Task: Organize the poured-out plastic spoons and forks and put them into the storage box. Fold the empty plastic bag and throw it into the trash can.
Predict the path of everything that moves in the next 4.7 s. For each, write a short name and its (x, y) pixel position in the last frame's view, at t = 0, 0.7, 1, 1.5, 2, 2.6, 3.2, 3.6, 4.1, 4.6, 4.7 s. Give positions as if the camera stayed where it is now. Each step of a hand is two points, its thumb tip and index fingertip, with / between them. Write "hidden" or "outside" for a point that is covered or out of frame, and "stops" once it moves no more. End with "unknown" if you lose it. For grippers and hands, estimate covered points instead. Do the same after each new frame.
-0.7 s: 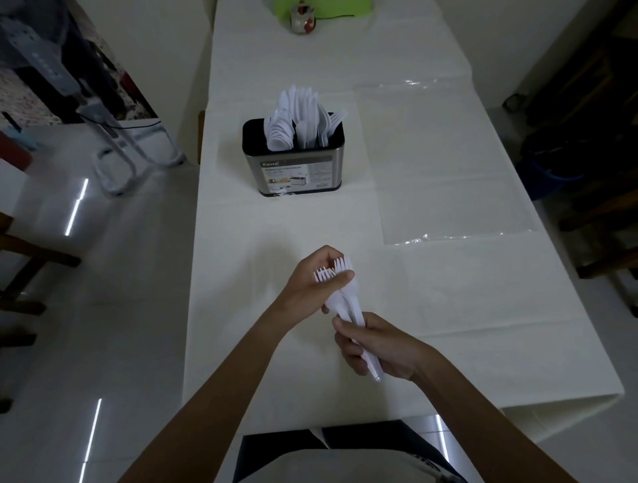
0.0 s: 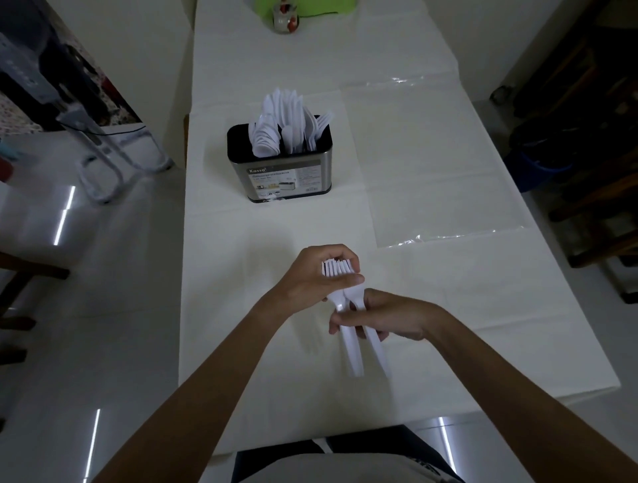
bunch of white plastic forks: (351, 307) (358, 156) (358, 100) (320, 130) (316, 132) (316, 132) (316, 132) hidden hidden hidden hidden
clear plastic bag: (429, 159) (429, 159) (429, 159) (429, 159) (429, 159) (429, 159) (429, 159) (429, 159) (425, 162) (426, 171) (426, 174)
left hand: (363, 276)/(357, 272) (233, 165)/(235, 161) (223, 130)/(227, 130) (230, 132)/(238, 130) (230, 132)/(238, 131) (224, 155)/(235, 150) (366, 229)/(361, 211) (373, 188)/(363, 176) (374, 165)/(374, 169) (386, 209)/(379, 199) (382, 213)/(371, 208)
right hand: (330, 314)/(331, 329) (339, 151)/(332, 169) (340, 91)/(329, 115) (307, 140)/(311, 130) (316, 138)/(327, 104) (314, 150)/(331, 113) (462, 223)/(464, 200) (507, 179)/(504, 162) (486, 159)/(484, 146) (518, 186)/(481, 171) (520, 197)/(486, 182)

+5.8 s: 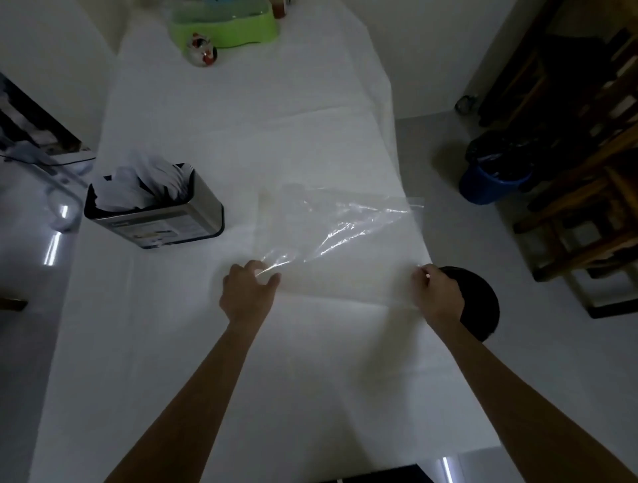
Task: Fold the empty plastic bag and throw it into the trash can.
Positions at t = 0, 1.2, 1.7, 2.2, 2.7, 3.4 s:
clear plastic bag: (339, 249) (324, 236) (327, 252) (411, 301) (575, 305) (483, 330)
left hand: (277, 274)/(263, 266) (311, 273)/(312, 286) (285, 274)/(291, 282) (373, 310)/(366, 301) (546, 315)/(541, 309) (461, 327)/(456, 321)
right hand: (422, 270)/(420, 275) (365, 220)/(394, 199) (369, 258)/(392, 259) (479, 331)/(485, 337) outside (511, 318)/(515, 321)

